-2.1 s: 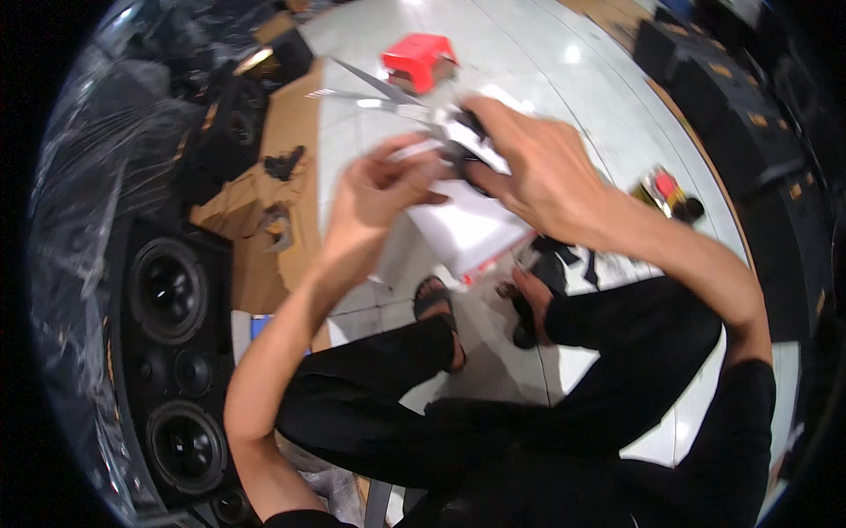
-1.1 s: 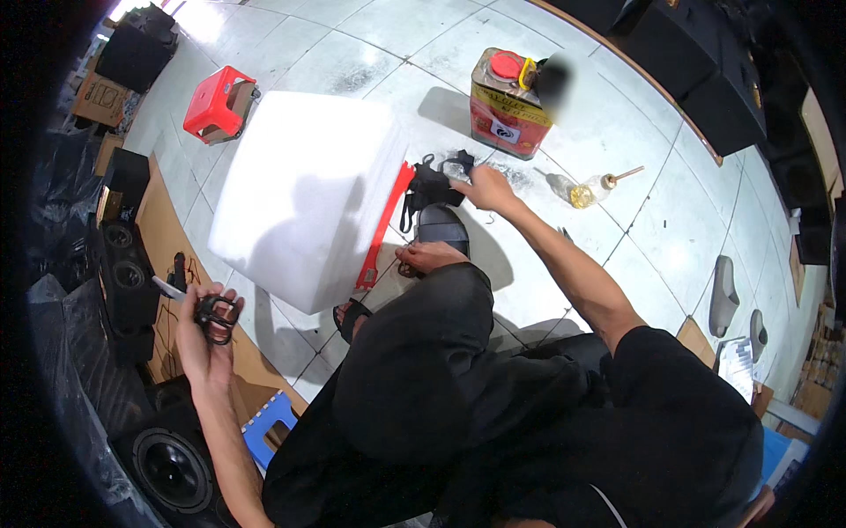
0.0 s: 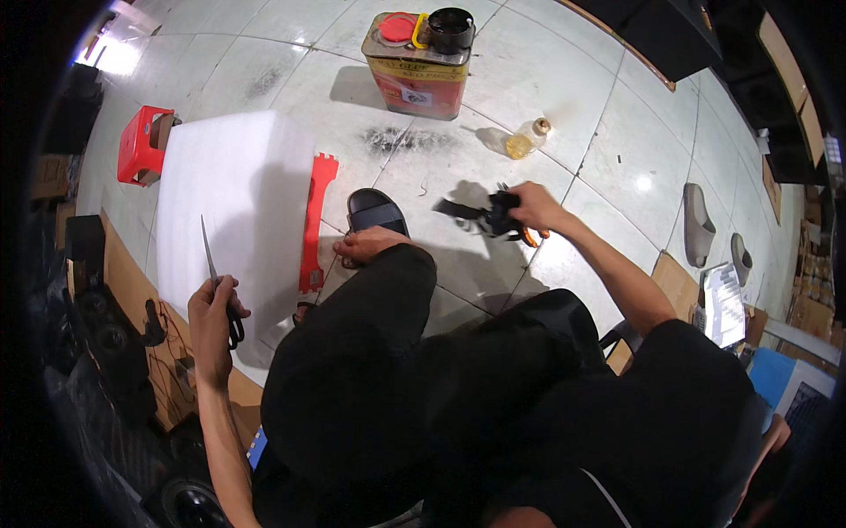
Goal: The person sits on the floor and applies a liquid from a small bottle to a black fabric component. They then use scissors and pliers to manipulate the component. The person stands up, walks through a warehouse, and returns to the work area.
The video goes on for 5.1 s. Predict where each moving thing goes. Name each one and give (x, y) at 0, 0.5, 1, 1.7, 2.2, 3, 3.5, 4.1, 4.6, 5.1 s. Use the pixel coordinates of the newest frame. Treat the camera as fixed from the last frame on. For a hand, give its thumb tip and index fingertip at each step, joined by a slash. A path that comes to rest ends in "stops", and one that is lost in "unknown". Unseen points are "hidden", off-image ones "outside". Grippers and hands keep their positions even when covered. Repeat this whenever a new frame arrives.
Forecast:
black-handled scissors: (219, 290) (215, 272) (218, 242) (196, 264) stops
bunch of black fabric strips: (492, 214) (429, 184) (296, 182) (251, 211) (252, 248) (269, 238) (246, 239) (256, 239) (320, 221) (305, 205)
orange-handled pliers: (531, 234) (531, 234) (531, 234) (531, 234) (531, 234) (519, 218) (611, 263) (519, 203) (486, 191) (401, 146)
left hand: (225, 276)/(236, 289) (218, 236)/(228, 275) (238, 208)/(243, 204) (192, 204)/(220, 164) (253, 221)/(254, 212) (296, 236)/(266, 210) (269, 244)/(242, 221) (288, 250)/(264, 228) (329, 233)/(317, 213) (318, 219)/(306, 187)
right hand: (513, 211)/(513, 203) (432, 210)/(427, 203) (295, 193)/(289, 182) (273, 231)/(264, 208) (392, 198)/(393, 175) (524, 241)/(536, 238) (610, 276)/(618, 269) (525, 216)/(529, 207) (490, 201)/(496, 195) (394, 181)/(400, 173)

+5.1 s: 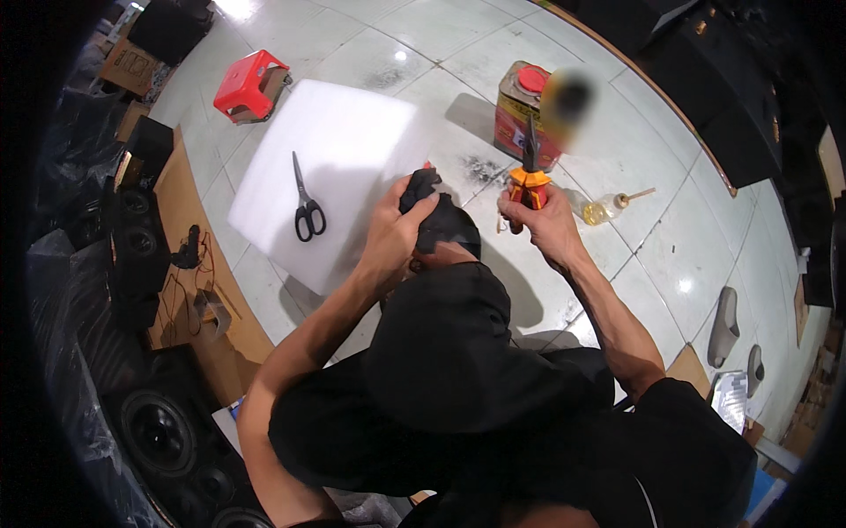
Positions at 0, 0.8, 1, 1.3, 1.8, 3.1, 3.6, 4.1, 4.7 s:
bunch of black fabric strips: (423, 195) (440, 199) (431, 201) (422, 191) (404, 180) (376, 86) (385, 121) (379, 120) (386, 146)
orange-handled pliers: (530, 177) (484, 147) (530, 167) (553, 260) (570, 282) hidden hidden hidden (568, 285)
left hand: (435, 210)/(432, 181) (444, 202)/(446, 185) (435, 202)/(436, 187) (424, 198)/(423, 181) (400, 174)/(400, 164) (356, 54)/(346, 27) (390, 119)/(374, 94) (388, 125)/(378, 102) (391, 127)/(386, 111)
right hand: (505, 205)/(509, 200) (462, 173)/(466, 170) (504, 191)/(510, 194) (549, 276)/(559, 272) (569, 303)/(584, 286) (621, 321)/(632, 306) (626, 313)/(625, 304) (608, 318)/(620, 305) (603, 319)/(614, 310)

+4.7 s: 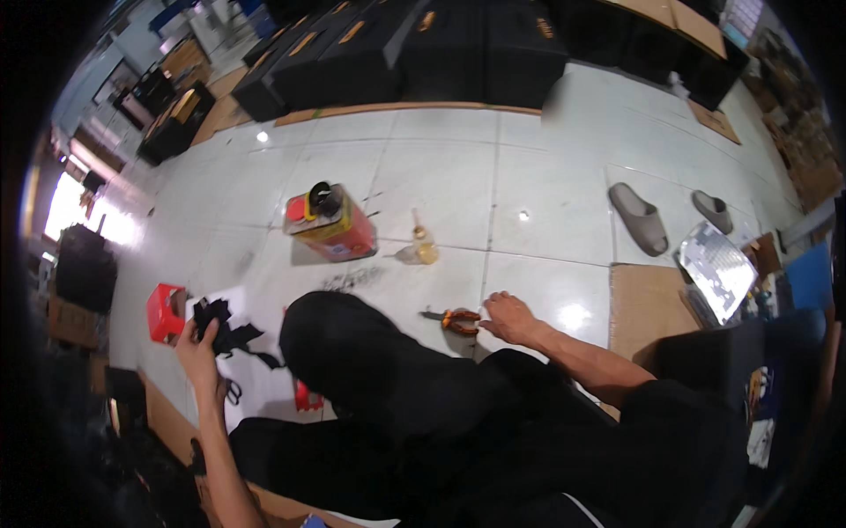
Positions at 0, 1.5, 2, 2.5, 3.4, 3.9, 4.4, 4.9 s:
bunch of black fabric strips: (222, 327) (305, 219) (317, 212) (317, 224) (305, 231) (242, 207) (115, 156) hidden
metal can with red cap and black cup on top: (332, 223) (332, 223) (333, 220) (331, 221) (318, 226) (255, 198) (149, 140) hidden
small bottle of yellow liquid with a stick: (424, 246) (424, 246) (429, 245) (431, 255) (437, 264) (377, 216) (413, 139) hidden
left hand: (216, 317)/(212, 308) (315, 215)/(308, 219) (324, 213)/(318, 219) (321, 213)/(321, 220) (305, 213)/(307, 223) (242, 191)/(245, 202) (128, 135)/(131, 141) unknown
right hand: (487, 325)/(493, 310) (444, 266)/(467, 235) (434, 258)/(448, 231) (436, 263)/(450, 241) (445, 275)/(458, 250) (390, 229)/(402, 203) (434, 183)/(461, 133) unknown

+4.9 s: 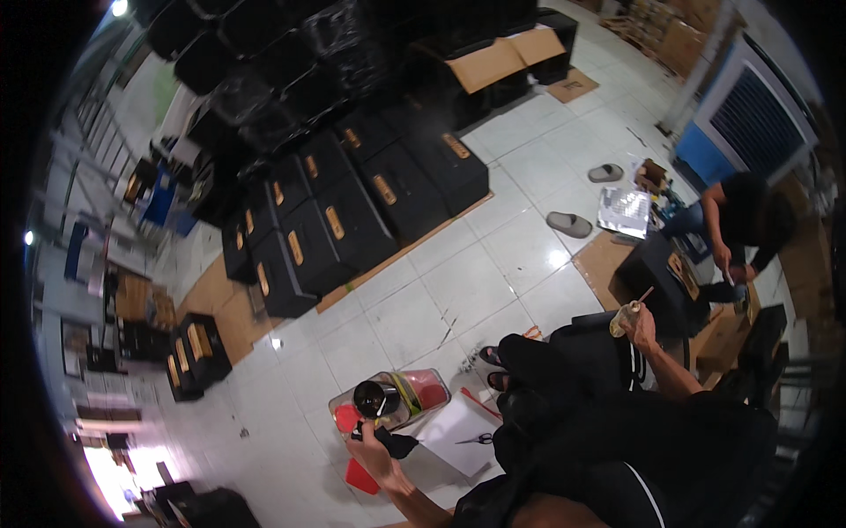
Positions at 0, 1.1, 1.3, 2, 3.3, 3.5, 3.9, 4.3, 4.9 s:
bunch of black fabric strips: (389, 441) (432, 120) (450, 71) (537, 6) outside outside outside outside outside
metal can with red cap and black cup on top: (390, 400) (451, 100) (473, 65) (552, 9) outside outside outside outside outside
small bottle of yellow liquid with a stick: (624, 319) (629, 206) (631, 224) (637, 160) (661, 55) (654, 32) (631, 17) (610, 9) outside
left hand: (371, 418)/(368, 413) (423, 101)/(419, 100) (451, 63)/(447, 63) (536, 0)/(535, 1) outside outside outside outside outside
right hand: (623, 324)/(633, 307) (624, 204)/(634, 204) (624, 217)/(638, 220) (632, 152)/(642, 161) (660, 52)/(666, 54) (654, 30)/(659, 31) (629, 14)/(634, 15) (608, 6)/(612, 7) outside

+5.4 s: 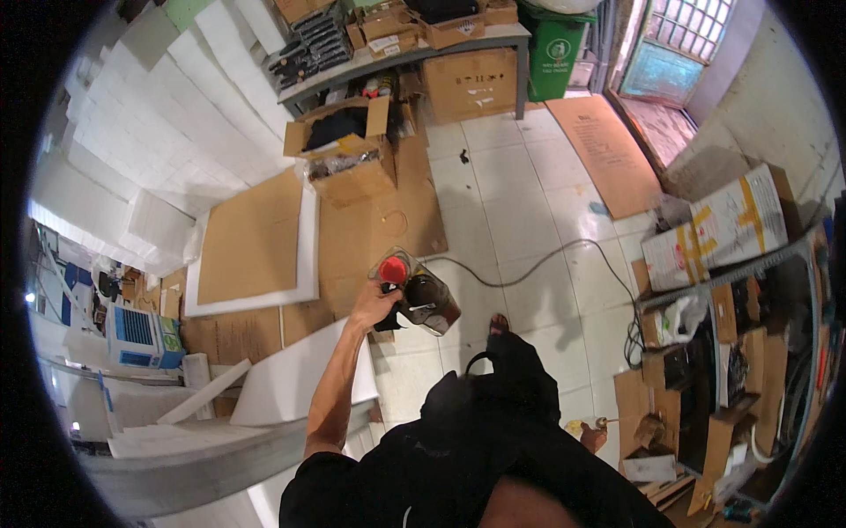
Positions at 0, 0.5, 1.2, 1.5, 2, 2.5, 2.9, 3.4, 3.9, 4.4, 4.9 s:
bunch of black fabric strips: (387, 314) (409, 164) hidden hidden hidden hidden hidden (406, 128) (422, 116) (515, 83) (583, 70)
metal can with red cap and black cup on top: (418, 293) (431, 153) (425, 112) (424, 114) (424, 121) hidden hidden hidden (434, 90) hidden hidden
small bottle of yellow liquid with a stick: (583, 428) (611, 293) (568, 248) (575, 209) hidden hidden hidden (541, 157) (552, 206) (586, 192) (650, 169)
left hand: (400, 297)/(401, 290) (421, 153)/(421, 147) (418, 117)/(420, 117) (421, 118)/(421, 118) (420, 121)/(418, 124) (416, 122)/(415, 125) (411, 119)/(410, 123) (410, 125)/(407, 129) (435, 109)/(431, 111) (523, 82)/(517, 83) (591, 70)/(585, 70)
right hand: (584, 425)/(603, 420) (608, 270)/(627, 271) (550, 196)/(569, 193) (545, 157)/(559, 158) (536, 147)/(542, 151) (534, 144)/(537, 149) (529, 128)/(528, 129) (514, 113)/(530, 108) (552, 163)/(568, 172) (595, 157)/(605, 171) (660, 134)/(668, 146)

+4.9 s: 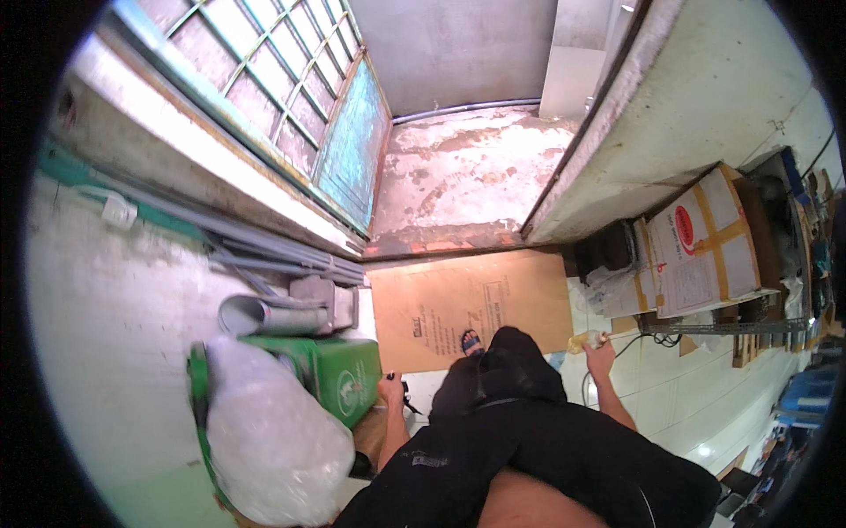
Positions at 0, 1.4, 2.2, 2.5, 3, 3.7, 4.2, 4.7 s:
bunch of black fabric strips: (400, 391) (444, 85) (500, 83) (523, 83) (529, 96) (511, 119) (555, 157) (531, 134)
small bottle of yellow liquid with a stick: (584, 342) (598, 134) (665, 28) (663, 28) (679, 33) hidden hidden hidden
left hand: (399, 375)/(395, 380) (450, 79)/(444, 82) (523, 77)/(516, 80) (530, 78)/(523, 82) (531, 89)/(525, 94) (501, 110)/(498, 116) (543, 155)/(552, 164) (523, 142)/(531, 144)
right hand: (583, 346)/(600, 337) (595, 100)/(609, 109) (665, 13)/(673, 15) (662, 14)/(671, 15) (640, 96)/(645, 102) (568, 66)/(574, 69) (499, 79)/(501, 78) (415, 93)/(417, 93)

